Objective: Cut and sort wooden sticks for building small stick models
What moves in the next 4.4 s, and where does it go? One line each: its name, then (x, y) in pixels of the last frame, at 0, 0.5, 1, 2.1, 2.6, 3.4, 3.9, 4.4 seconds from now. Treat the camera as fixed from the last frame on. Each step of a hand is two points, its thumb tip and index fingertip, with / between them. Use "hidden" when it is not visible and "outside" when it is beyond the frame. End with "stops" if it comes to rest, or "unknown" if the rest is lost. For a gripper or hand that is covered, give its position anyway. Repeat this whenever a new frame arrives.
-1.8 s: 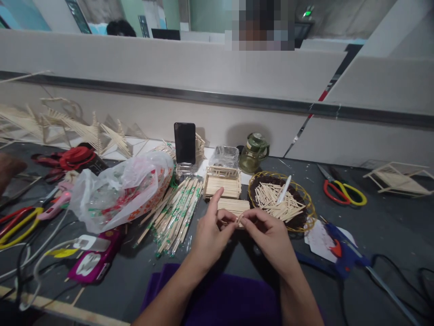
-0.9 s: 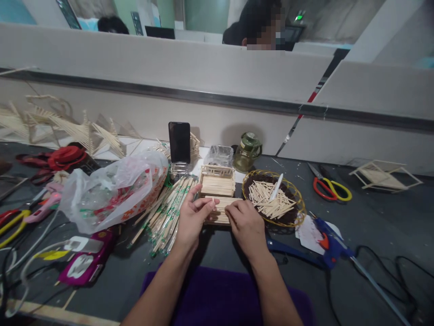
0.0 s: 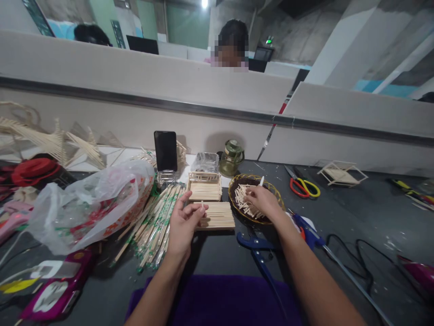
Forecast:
right hand: (248, 197)/(247, 197) (242, 195)/(243, 195) (246, 194)/(246, 194) (250, 193)/(248, 195) (250, 194)/(250, 197) (258, 194)/(250, 194) (257, 186)/(255, 188) (254, 182)/(253, 185)

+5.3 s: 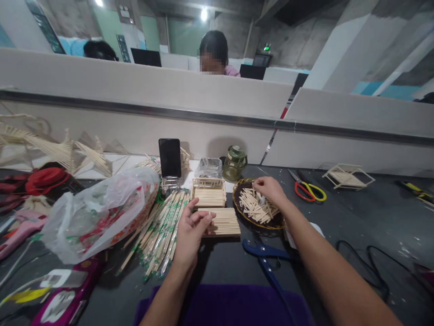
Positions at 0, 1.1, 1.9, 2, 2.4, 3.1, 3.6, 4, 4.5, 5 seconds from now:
right hand: (255, 185)/(254, 189) (269, 211)/(262, 209) (282, 204)/(278, 205) (278, 206)/(273, 207) (277, 202)/(274, 203) (276, 204)/(277, 205) (278, 198)/(274, 198) (280, 183)/(276, 189) (271, 192)/(272, 201) (271, 196)/(264, 196)

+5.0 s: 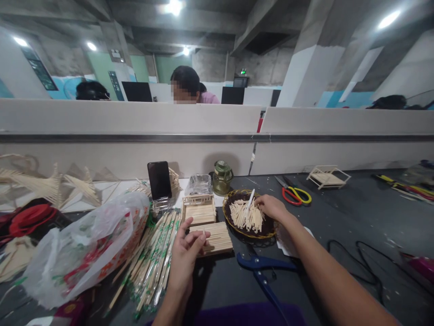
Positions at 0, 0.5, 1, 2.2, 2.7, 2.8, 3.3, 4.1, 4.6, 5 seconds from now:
short wooden stick: (204, 235) (204, 234) (204, 235) (207, 238) (212, 244) (213, 243) (218, 244) (223, 248) (225, 244) (231, 248)
short wooden stick: hidden hidden hidden (243, 220) (220, 233) (219, 234) (222, 239) (228, 238) (230, 240) (236, 243)
left hand: (206, 233)/(192, 219) (206, 233)/(192, 220) (205, 232)/(192, 219) (212, 237)/(196, 220) (217, 242)/(200, 220) (218, 242)/(201, 221) (222, 248)/(203, 221) (225, 255)/(200, 218) (224, 251)/(201, 218) (226, 254)/(206, 219)
right hand: (260, 206)/(255, 207) (258, 203)/(258, 205) (260, 201)/(262, 204) (244, 217)/(242, 221) (219, 233)/(220, 235) (218, 234)/(219, 236) (216, 241)/(220, 248) (223, 241)/(227, 253) (224, 247)/(223, 253) (229, 246)/(230, 256)

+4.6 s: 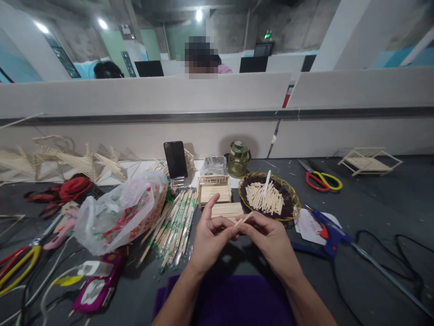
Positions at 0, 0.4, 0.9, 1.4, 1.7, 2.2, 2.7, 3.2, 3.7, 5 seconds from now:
short wooden stick: (241, 222) (247, 225) (245, 228) (252, 235) (253, 238) (223, 213) (225, 216) (227, 222) (238, 226) (247, 226)
short wooden stick: (245, 218) (252, 222) (249, 225) (255, 231) (257, 234) (224, 210) (227, 213) (230, 221) (240, 223) (250, 224)
left hand: (239, 227)/(216, 196) (242, 231)/(221, 197) (242, 233)/(217, 199) (251, 241)/(229, 203) (252, 246)/(230, 205) (227, 218)/(209, 198) (227, 220)/(214, 201) (228, 221)/(213, 199) (238, 230)/(224, 202) (243, 233)/(226, 200)
right hand: (240, 224)/(238, 229) (245, 223)/(245, 233) (239, 227)/(242, 238) (248, 234)/(247, 241) (248, 237)/(247, 244) (259, 231)/(254, 226) (241, 217)/(239, 207) (240, 218)/(237, 221) (239, 226)/(239, 219) (246, 225)/(245, 224)

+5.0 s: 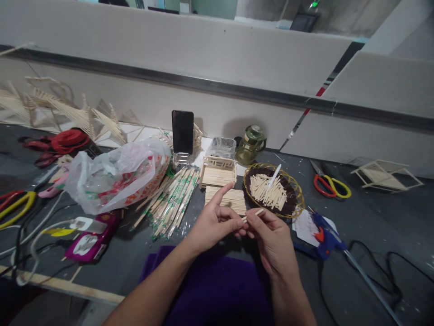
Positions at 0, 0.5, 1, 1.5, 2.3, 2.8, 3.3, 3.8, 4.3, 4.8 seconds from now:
short wooden stick: (250, 216) (251, 218) (252, 220) (250, 217) (253, 217) (253, 222) (253, 222) (252, 218) (247, 233) (249, 230)
short wooden stick: (254, 215) (255, 215) (256, 217) (254, 214) (256, 214) (255, 219) (256, 219) (256, 216) (249, 234) (252, 229)
left hand: (246, 223)/(231, 185) (249, 231)/(232, 184) (245, 221)/(243, 196) (250, 226)/(233, 187) (249, 229)/(234, 186) (252, 239)/(239, 188) (252, 238)/(237, 187) (252, 227)/(235, 187) (242, 231)/(248, 196) (237, 233)/(247, 201)
right hand: (250, 215)/(248, 213) (250, 215)/(246, 217) (251, 218)/(249, 224) (246, 221)/(245, 227) (248, 219)/(247, 228) (252, 219)/(250, 226) (254, 218)/(252, 226) (250, 221)/(247, 225) (248, 240)/(244, 238) (241, 238)/(236, 239)

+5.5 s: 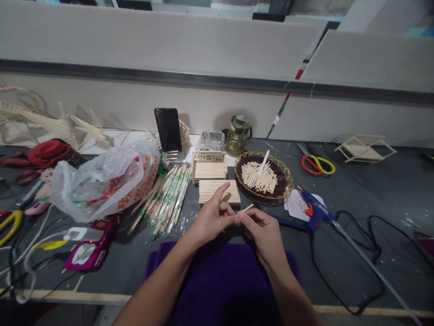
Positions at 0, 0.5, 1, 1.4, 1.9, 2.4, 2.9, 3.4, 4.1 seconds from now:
blue-handled cutting pliers: (283, 223) (283, 223) (283, 223) (283, 223) (283, 223) (277, 223) (278, 204) (283, 201) (283, 201)
short wooden stick: (244, 210) (247, 209) (246, 208) (248, 208) (241, 203) (230, 190) (241, 182) (248, 186) (254, 193)
short wooden stick: (247, 208) (249, 208) (249, 207) (251, 207) (244, 201) (232, 187) (243, 180) (250, 185) (258, 192)
left hand: (241, 220)/(230, 185) (243, 219)/(233, 186) (246, 216)/(231, 189) (247, 218)/(232, 188) (242, 210)/(226, 183) (231, 194)/(217, 176) (242, 183)/(221, 160) (245, 190)/(224, 162) (248, 197)/(231, 166)
right hand: (239, 214)/(239, 220) (242, 212)/(242, 218) (242, 210)/(242, 217) (244, 211)/(244, 218) (263, 225)/(270, 203) (278, 238)/(274, 217) (270, 238)/(261, 200) (268, 238)/(263, 197) (268, 237)/(260, 200)

